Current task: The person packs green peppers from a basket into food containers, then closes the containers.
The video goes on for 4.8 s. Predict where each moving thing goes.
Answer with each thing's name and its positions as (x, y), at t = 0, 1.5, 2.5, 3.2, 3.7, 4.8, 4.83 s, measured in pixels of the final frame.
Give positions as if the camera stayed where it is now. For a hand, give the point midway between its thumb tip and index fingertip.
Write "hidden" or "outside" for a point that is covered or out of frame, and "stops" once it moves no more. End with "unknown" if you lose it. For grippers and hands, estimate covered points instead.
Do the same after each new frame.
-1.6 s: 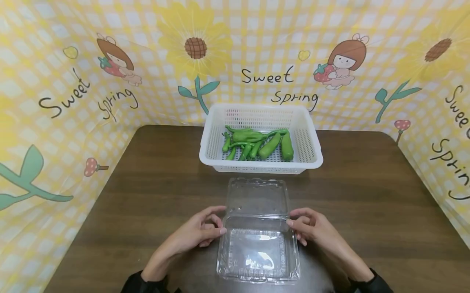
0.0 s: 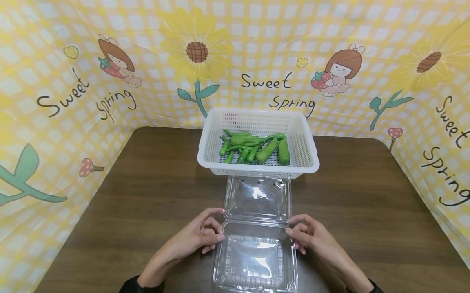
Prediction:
clear plastic clamshell container: (256, 238) (256, 239) (256, 237) (255, 234) (252, 230) (238, 220) (237, 220)
left hand: (218, 223) (217, 227) (220, 223) (220, 221) (217, 216) (205, 208) (204, 208)
right hand: (279, 226) (279, 230) (277, 229) (274, 225) (270, 219) (258, 204) (257, 204)

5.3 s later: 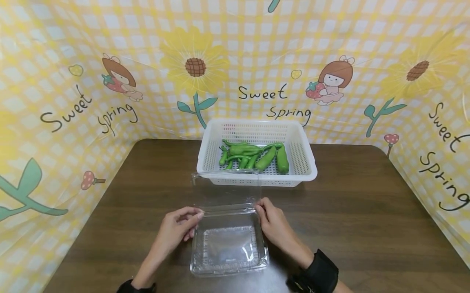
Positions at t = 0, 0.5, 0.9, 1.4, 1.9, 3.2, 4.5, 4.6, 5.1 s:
clear plastic clamshell container: (228, 225) (220, 224) (215, 223) (210, 221) (206, 219) (201, 216) stops
left hand: (196, 213) (187, 212) (182, 210) (177, 209) (174, 208) (171, 205) stops
right hand: (248, 207) (239, 204) (234, 203) (229, 200) (225, 199) (231, 187) (244, 140) (243, 143) (239, 152)

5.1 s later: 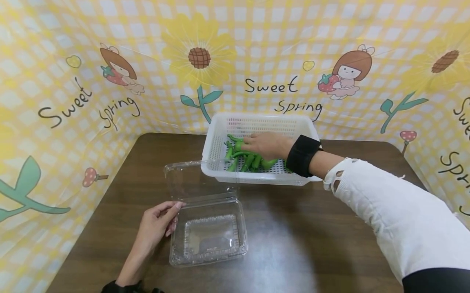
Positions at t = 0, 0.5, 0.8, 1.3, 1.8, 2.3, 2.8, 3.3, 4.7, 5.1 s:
pair of green peppers: (253, 161) (253, 161) (251, 164) (251, 164) (251, 164) (254, 161) (260, 157) (266, 153) (277, 151) (279, 155)
right hand: (245, 149) (243, 157) (242, 160) (241, 159) (243, 160) (247, 157) (251, 153) (255, 153) (265, 153) (268, 156)

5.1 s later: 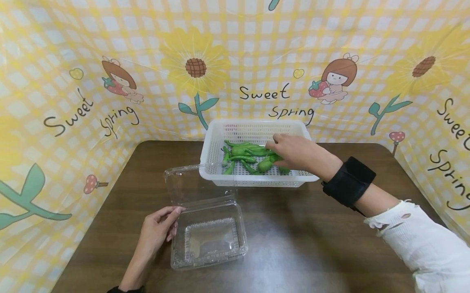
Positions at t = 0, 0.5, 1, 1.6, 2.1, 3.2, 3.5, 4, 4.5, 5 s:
pair of green peppers: (272, 156) (273, 161) (266, 171) (256, 179) (243, 190) (213, 216) (210, 220) (209, 226) (210, 231) (207, 231)
right hand: (263, 158) (263, 163) (255, 174) (247, 182) (235, 192) (208, 217) (206, 221) (204, 228) stops

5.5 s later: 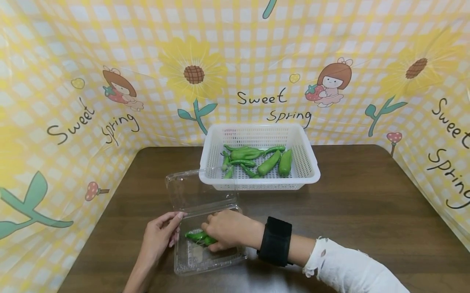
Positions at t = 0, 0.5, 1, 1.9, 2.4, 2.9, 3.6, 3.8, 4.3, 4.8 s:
pair of green peppers: (206, 238) (206, 241) (206, 243) (207, 244) (208, 245) (211, 246) (215, 244) stops
right hand: (202, 239) (203, 242) (202, 245) (201, 245) (201, 246) (202, 246) (206, 229) (211, 219) (223, 197) (236, 173)

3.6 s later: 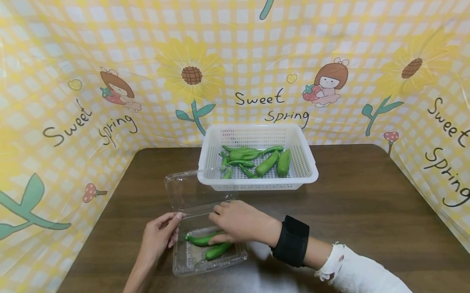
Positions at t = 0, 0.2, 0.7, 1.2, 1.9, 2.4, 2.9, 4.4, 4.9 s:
right hand: (205, 230) (209, 219) (221, 197) (234, 173) (242, 149) (243, 147) (240, 149) (241, 169) (239, 172)

